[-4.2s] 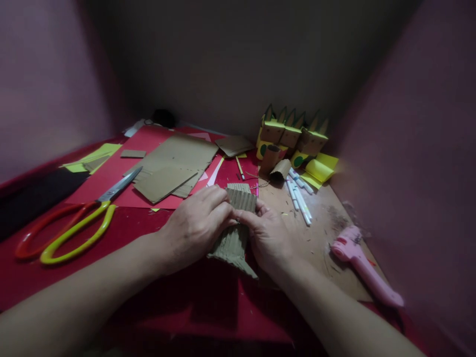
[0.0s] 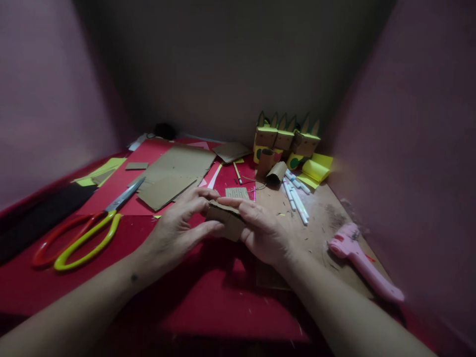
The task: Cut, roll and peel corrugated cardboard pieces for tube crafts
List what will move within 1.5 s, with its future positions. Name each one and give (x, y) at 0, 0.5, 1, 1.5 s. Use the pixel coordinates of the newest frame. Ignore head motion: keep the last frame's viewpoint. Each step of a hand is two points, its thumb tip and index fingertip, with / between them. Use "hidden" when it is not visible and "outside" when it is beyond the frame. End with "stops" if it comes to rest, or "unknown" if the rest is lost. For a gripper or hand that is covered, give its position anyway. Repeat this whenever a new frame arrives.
right hand: (241, 204)/(224, 200) (235, 215)/(222, 201) (227, 224)/(214, 198) (218, 227)/(211, 198)

